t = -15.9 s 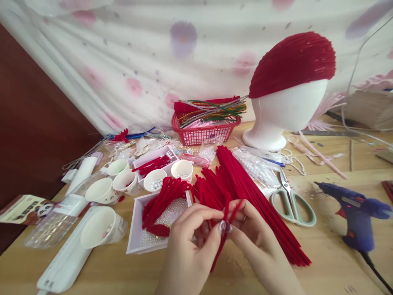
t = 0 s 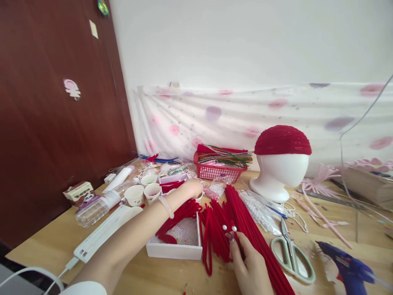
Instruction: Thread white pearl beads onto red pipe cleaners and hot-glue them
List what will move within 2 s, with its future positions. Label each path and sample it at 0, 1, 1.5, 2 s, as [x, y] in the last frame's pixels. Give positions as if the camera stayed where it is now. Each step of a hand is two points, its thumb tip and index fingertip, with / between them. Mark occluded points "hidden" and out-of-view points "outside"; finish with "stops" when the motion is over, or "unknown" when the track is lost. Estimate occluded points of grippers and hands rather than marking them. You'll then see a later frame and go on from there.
bent red pipe cleaner: [231, 238] [231, 239] [227, 237] [222, 235]
large white pearl bead: [225, 228] [225, 227] [218, 226] [210, 225]
left hand: [205, 199]/[206, 193] [200, 196]/[202, 204] [205, 207]/[196, 228] [209, 207]/[201, 232]

